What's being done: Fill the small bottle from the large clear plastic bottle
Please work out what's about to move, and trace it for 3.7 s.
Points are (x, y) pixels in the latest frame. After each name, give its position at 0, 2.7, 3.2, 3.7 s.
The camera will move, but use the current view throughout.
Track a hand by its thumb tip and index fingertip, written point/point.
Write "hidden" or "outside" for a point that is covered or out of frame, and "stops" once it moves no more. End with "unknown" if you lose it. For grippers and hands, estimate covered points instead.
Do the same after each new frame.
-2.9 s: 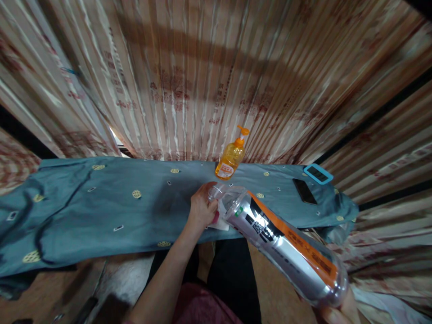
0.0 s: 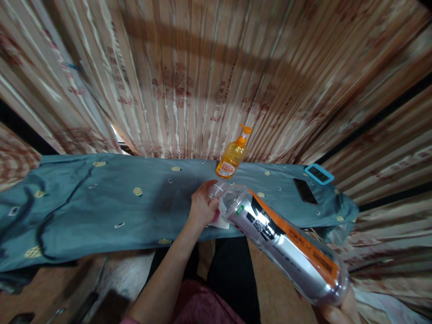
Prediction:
right hand: (314, 297)/(305, 253) (329, 296)/(311, 254) unknown

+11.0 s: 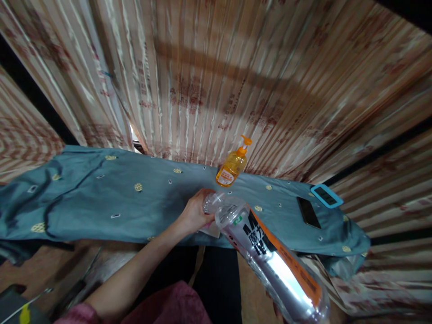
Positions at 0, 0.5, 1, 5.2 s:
left hand: (220, 212)/(217, 197) (218, 212)/(216, 197) (218, 211)/(217, 194) (216, 203)/(218, 197)

